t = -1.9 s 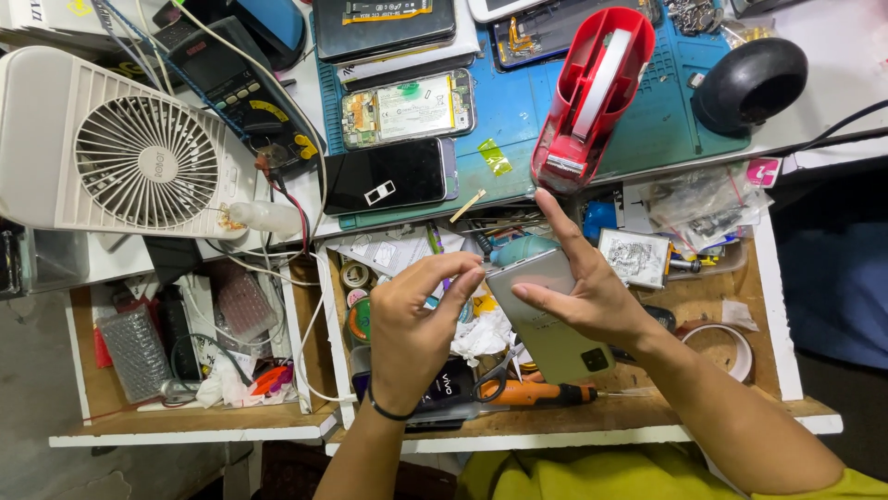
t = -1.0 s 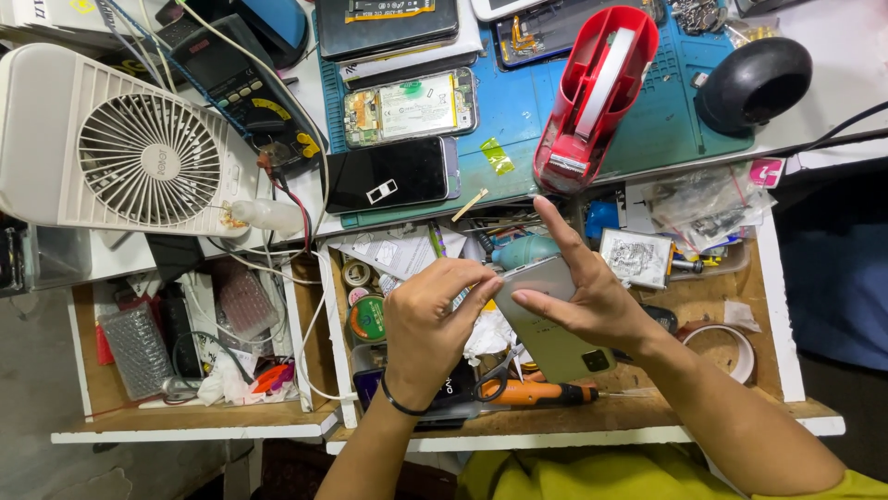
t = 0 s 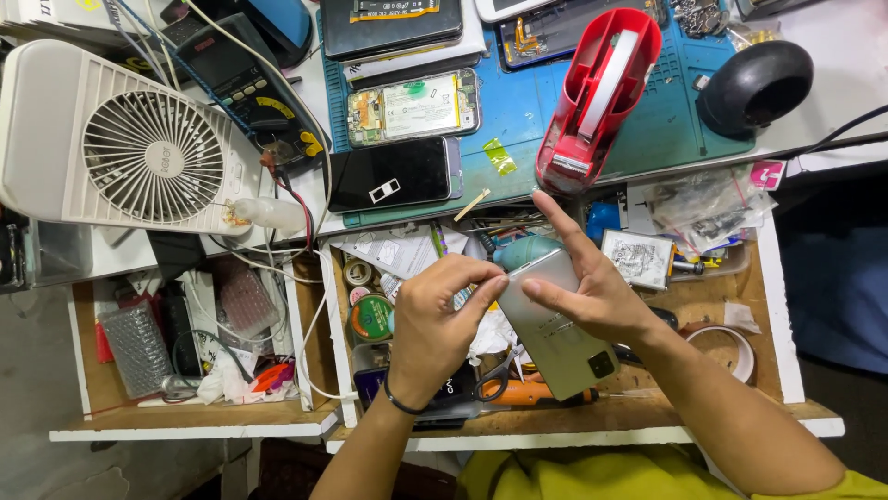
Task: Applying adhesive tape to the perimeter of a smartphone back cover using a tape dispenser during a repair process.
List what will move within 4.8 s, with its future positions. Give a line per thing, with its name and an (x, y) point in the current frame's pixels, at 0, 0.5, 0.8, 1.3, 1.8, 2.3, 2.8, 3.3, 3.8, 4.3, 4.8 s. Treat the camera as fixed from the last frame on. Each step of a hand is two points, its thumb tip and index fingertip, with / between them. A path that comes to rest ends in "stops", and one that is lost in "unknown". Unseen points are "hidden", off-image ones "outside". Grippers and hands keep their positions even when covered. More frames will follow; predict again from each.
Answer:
left hand: (503, 277)/(508, 278) (508, 283)/(508, 286) (505, 281)/(510, 286) (506, 281)/(510, 286) (508, 304)/(539, 302) (506, 311)/(505, 293) (522, 304)/(503, 330) (576, 145)/(574, 163) (574, 142)/(573, 153) (570, 159)/(567, 172) (526, 176)/(549, 190)
right hand: (527, 289)/(539, 194) (524, 290)/(535, 198) (524, 291)/(533, 201) (524, 292)/(533, 205) (527, 290)/(543, 197) (528, 302)/(549, 213) (538, 302)/(557, 208) (553, 283)/(562, 189) (547, 292)/(552, 197) stops

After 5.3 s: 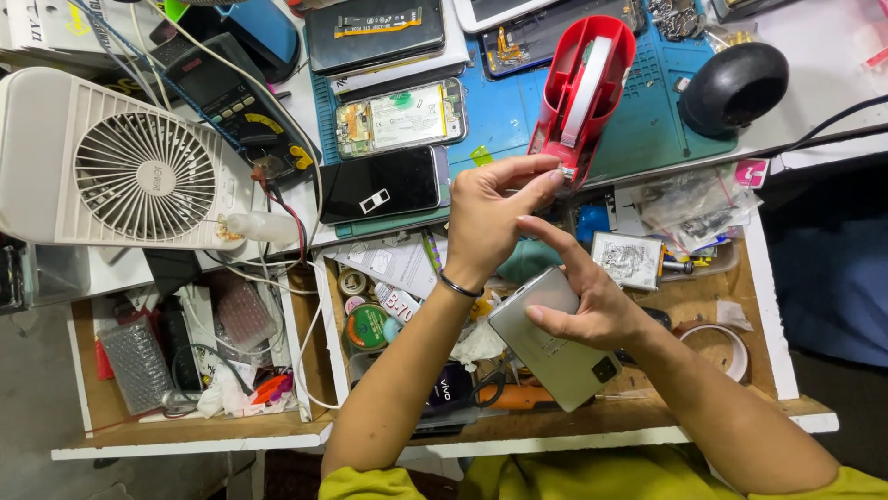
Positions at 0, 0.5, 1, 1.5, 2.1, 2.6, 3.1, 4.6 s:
silver Samsung smartphone: (555, 337) (554, 337) (552, 335) (528, 319) (540, 317) (536, 327) (534, 330) (541, 318)
strip of clear tape: (566, 172) (562, 173) (525, 201) (483, 253) (502, 275) (492, 279) (471, 273) (505, 283)
left hand: (561, 174)/(559, 155) (555, 186)/(569, 164) (518, 200)/(468, 138) (494, 288)/(408, 220) (492, 290)/(469, 230) (474, 282)/(421, 215) (467, 291)/(466, 267) (504, 283)/(502, 287)
right hand: (533, 311)/(526, 219) (532, 318)/(531, 216) (539, 309)/(550, 206) (516, 282)/(505, 257) (513, 290)/(504, 289) (507, 300)/(505, 300) (505, 306)/(506, 308) (509, 298)/(523, 301)

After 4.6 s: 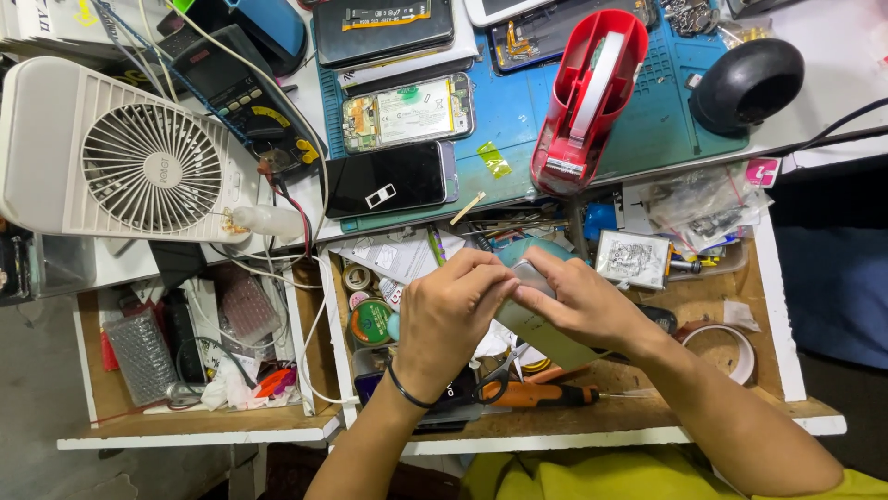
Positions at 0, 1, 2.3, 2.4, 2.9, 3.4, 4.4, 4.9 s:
silver Samsung smartphone: (548, 314) (536, 323) (540, 322) (540, 321) (535, 321) (526, 318) (525, 283) (649, 230)
strip of clear tape: (513, 278) (496, 276) (494, 286) hidden hidden hidden hidden hidden
left hand: (512, 278)/(510, 282) (492, 279)/(496, 268) (501, 330)/(510, 296) (494, 335)/(507, 311) (527, 309)/(542, 275) (507, 305)/(474, 258) (471, 323)/(473, 342) (560, 142)/(560, 156)
right hand: (517, 293)/(530, 297) (513, 298)/(516, 299) (515, 296)/(520, 299) (515, 295)/(518, 297) (523, 297)/(529, 300) (515, 304)/(523, 301) (534, 298)/(517, 282) (650, 235)/(650, 198)

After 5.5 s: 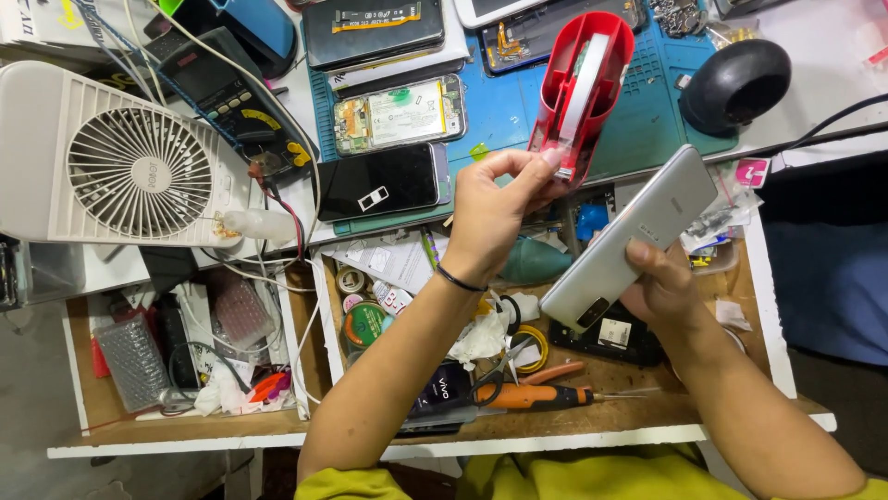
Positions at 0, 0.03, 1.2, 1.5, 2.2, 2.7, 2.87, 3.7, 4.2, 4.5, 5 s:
silver Samsung smartphone: (630, 239) (630, 239) (629, 234) (606, 247) (569, 306) (569, 307) (574, 291) (543, 262) (512, 241) stops
strip of clear tape: hidden hidden (567, 174) (513, 233) (497, 258) (494, 255) (494, 235) (461, 267) (468, 252) stops
left hand: (559, 155)/(557, 168) (557, 158)/(555, 171) (558, 189)/(568, 164) (497, 241)/(442, 172) (480, 275)/(410, 223) (503, 262)/(414, 210) (513, 265)/(429, 220) (461, 210)/(472, 207) (469, 260)/(466, 258) stops
right hand: (635, 247)/(621, 223) (636, 245)/(620, 223) (625, 248)/(637, 199) (610, 252)/(597, 226) (567, 305)/(523, 267) (561, 303)/(516, 256) (572, 287)/(523, 248) (539, 258)/(512, 227) (507, 238)/(499, 210) stops

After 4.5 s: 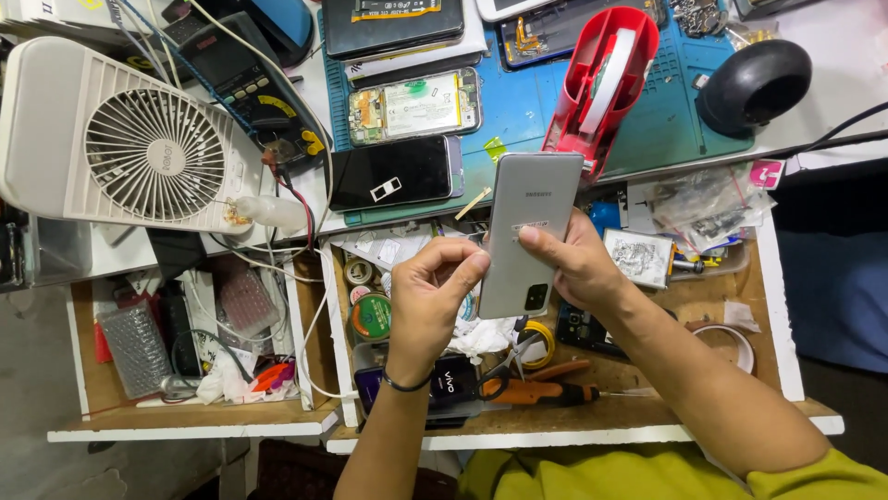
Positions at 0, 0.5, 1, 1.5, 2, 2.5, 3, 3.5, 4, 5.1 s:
silver Samsung smartphone: (529, 236) (528, 235) (529, 235) (528, 237) (531, 235) (535, 241) (545, 235) (554, 233) (554, 237) (538, 239)
left hand: (486, 256)/(486, 256) (484, 254)/(481, 254) (484, 253)/(479, 253) (485, 253)/(478, 255) (501, 271)/(456, 221) (498, 255)/(486, 243) (529, 304)/(527, 292) (506, 283)/(520, 268) (512, 288)/(489, 260) (489, 301)/(424, 244)
right hand: (525, 233)/(513, 200) (523, 230)/(515, 203) (524, 234)/(518, 205) (523, 237)/(517, 207) (529, 231)/(521, 201) (523, 250)/(518, 208) (542, 227)/(540, 189) (543, 241)/(543, 201) (539, 244)/(538, 202) (522, 259)/(520, 217)

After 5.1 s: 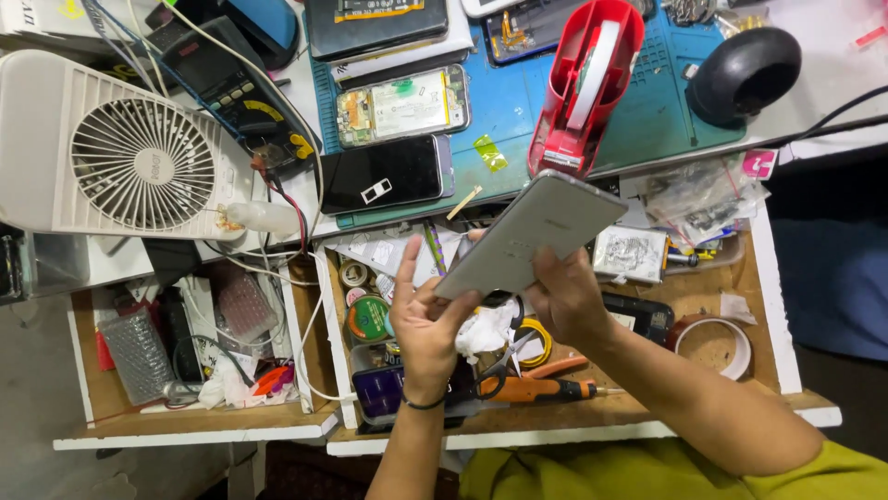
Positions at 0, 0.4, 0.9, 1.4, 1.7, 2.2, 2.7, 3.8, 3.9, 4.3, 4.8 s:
silver Samsung smartphone: (527, 239) (468, 312) (466, 292) (464, 298) (465, 296) (461, 305) (464, 296) (513, 258) (516, 258) (516, 265) (512, 285)
strip of clear tape: hidden hidden hidden hidden hidden (555, 167) (573, 163) (468, 291) (472, 289) (480, 292) hidden
left hand: (480, 302)/(414, 246) (488, 254)/(424, 159) (587, 135)/(576, 147) (560, 155)/(556, 169) (566, 167)/(563, 178) (551, 175)/(546, 159) (568, 177)/(580, 154) (455, 301)/(382, 244) (463, 301)/(387, 241) (478, 299)/(393, 238) (495, 293)/(374, 225)
right hand: (511, 259)/(508, 218) (470, 335)/(451, 313) (455, 292)/(445, 288) (446, 294)/(444, 292) (457, 286)/(449, 279) (460, 302)/(449, 281) (449, 315)/(449, 266) (497, 267)/(483, 257) (501, 267)/(487, 250) (503, 274)/(486, 255) (503, 296)/(472, 263)

